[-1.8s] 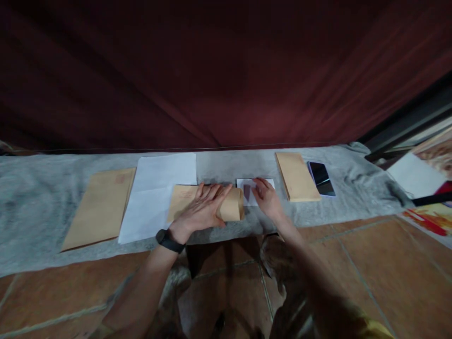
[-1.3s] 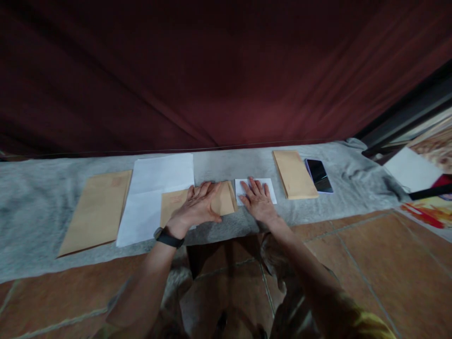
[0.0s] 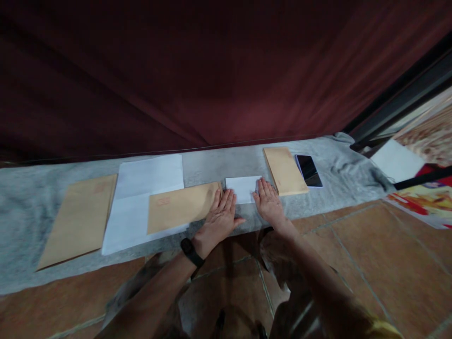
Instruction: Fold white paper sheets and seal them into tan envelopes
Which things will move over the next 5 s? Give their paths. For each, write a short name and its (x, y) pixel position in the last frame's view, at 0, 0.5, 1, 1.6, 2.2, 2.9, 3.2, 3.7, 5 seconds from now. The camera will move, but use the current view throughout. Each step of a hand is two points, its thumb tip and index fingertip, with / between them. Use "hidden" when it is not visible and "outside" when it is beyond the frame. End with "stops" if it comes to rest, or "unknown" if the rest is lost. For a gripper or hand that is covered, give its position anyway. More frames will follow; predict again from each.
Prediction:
left hand: (243, 218)/(237, 197) (244, 222)/(242, 201) (246, 226)/(240, 201) (247, 225)/(239, 201) (226, 221)/(222, 187) (214, 219)/(210, 183) (215, 216)/(211, 180) (216, 218)/(213, 182) (210, 215)/(216, 185)
right hand: (254, 194)/(259, 181) (245, 200)/(244, 187) (256, 198)/(259, 184) (234, 194)/(231, 183) (244, 193)/(244, 180) (242, 190)/(236, 183) (229, 195)/(223, 191) (222, 203)/(219, 203) unknown

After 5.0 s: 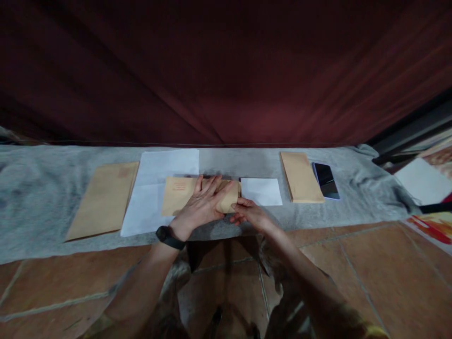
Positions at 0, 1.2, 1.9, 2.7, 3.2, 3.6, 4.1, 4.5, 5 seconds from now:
left hand: (222, 212)/(232, 184) (220, 211)/(226, 178) (219, 215)/(226, 183) (227, 216)/(230, 189) (235, 221)/(241, 190) (222, 221)/(227, 185) (218, 221)/(222, 185) (216, 219)/(223, 186) (219, 215)/(225, 185)

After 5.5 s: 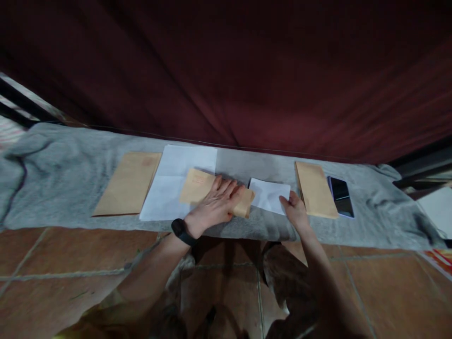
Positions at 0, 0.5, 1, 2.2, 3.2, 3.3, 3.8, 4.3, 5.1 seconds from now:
folded white paper: (269, 195) (268, 196) (278, 192) (270, 200) (261, 202) stops
left hand: (229, 214)/(243, 188) (229, 212)/(245, 188) (229, 209)/(242, 181) (229, 211)/(243, 181) (231, 212)/(244, 182) (231, 211)/(245, 182) (234, 211)/(249, 185) (250, 220)/(256, 210) (233, 189)/(233, 185)

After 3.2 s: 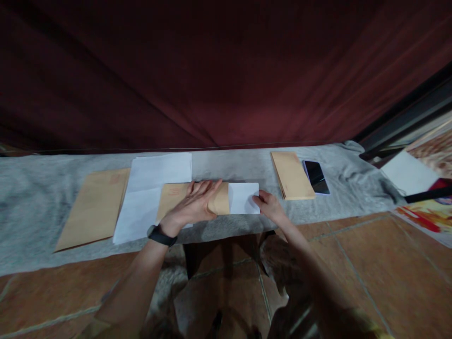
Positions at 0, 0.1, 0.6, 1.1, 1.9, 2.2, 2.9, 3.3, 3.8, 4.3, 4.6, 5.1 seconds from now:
tan envelope: (194, 200) (194, 199) (200, 197) (199, 197) (198, 203) (200, 207) (204, 208) (208, 207) (219, 187) (237, 173) stops
folded white paper: (241, 198) (241, 198) (243, 201) (244, 202) (241, 200) (242, 202) (244, 204) (245, 205) (250, 197) (253, 192) (251, 194) (247, 197)
left hand: (213, 214)/(221, 182) (214, 213)/(222, 181) (217, 213)/(227, 184) (233, 218)/(238, 207) (213, 190)/(213, 187) (217, 190)/(216, 190) (219, 188)/(220, 191) (223, 188)/(225, 191) (223, 177)/(225, 173) (236, 187)/(227, 178) (240, 196)/(232, 185) (239, 195)/(235, 189)
right hand: (254, 198)/(254, 202) (253, 199)/(252, 202) (250, 203)/(252, 208) (255, 199)/(255, 203) (252, 197)/(253, 201) (253, 197)/(253, 201) (251, 199)/(251, 203) (243, 201)/(244, 206) (248, 191)/(250, 197) (257, 186)/(260, 193) (253, 191)/(256, 195) (252, 191)/(254, 196)

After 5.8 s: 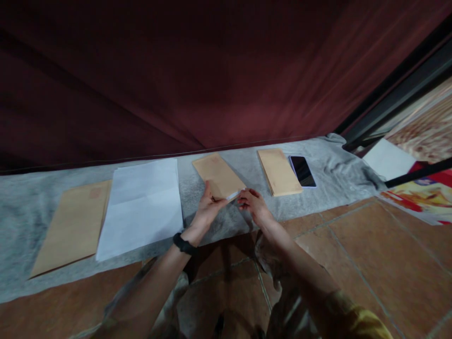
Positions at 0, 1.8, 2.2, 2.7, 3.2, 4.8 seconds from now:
tan envelope: (218, 176) (228, 177) (228, 177) (232, 161) (231, 172) (226, 178)
left hand: (232, 200)/(218, 179) (222, 204)/(223, 196) (221, 196)/(217, 192) (221, 193)/(220, 188) (220, 194)/(220, 187) (217, 193)/(215, 183)
right hand: (240, 191)/(242, 193) (237, 200)/(240, 187) (239, 195)/(240, 190) (244, 189)/(245, 185) (244, 189)/(243, 187) (243, 185)/(242, 183)

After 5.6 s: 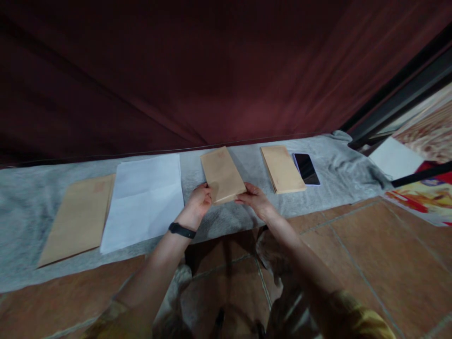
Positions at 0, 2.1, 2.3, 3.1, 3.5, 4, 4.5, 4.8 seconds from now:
tan envelope: (223, 174) (226, 170) (225, 170) (225, 174) (222, 170) (232, 172) (234, 177) (234, 176)
left hand: (216, 191)/(216, 182) (226, 187)/(216, 188) (227, 186)/(216, 187) (228, 188)/(222, 183) (226, 190)/(221, 182) (232, 196)/(225, 184) (230, 203)/(226, 187) (227, 202)/(223, 187)
right hand: (237, 196)/(236, 188) (241, 185)/(239, 187) (242, 185)/(239, 186) (241, 187)/(244, 192) (245, 188)/(251, 188) (246, 189)/(250, 190) (241, 205)/(237, 203) (241, 203)/(238, 204)

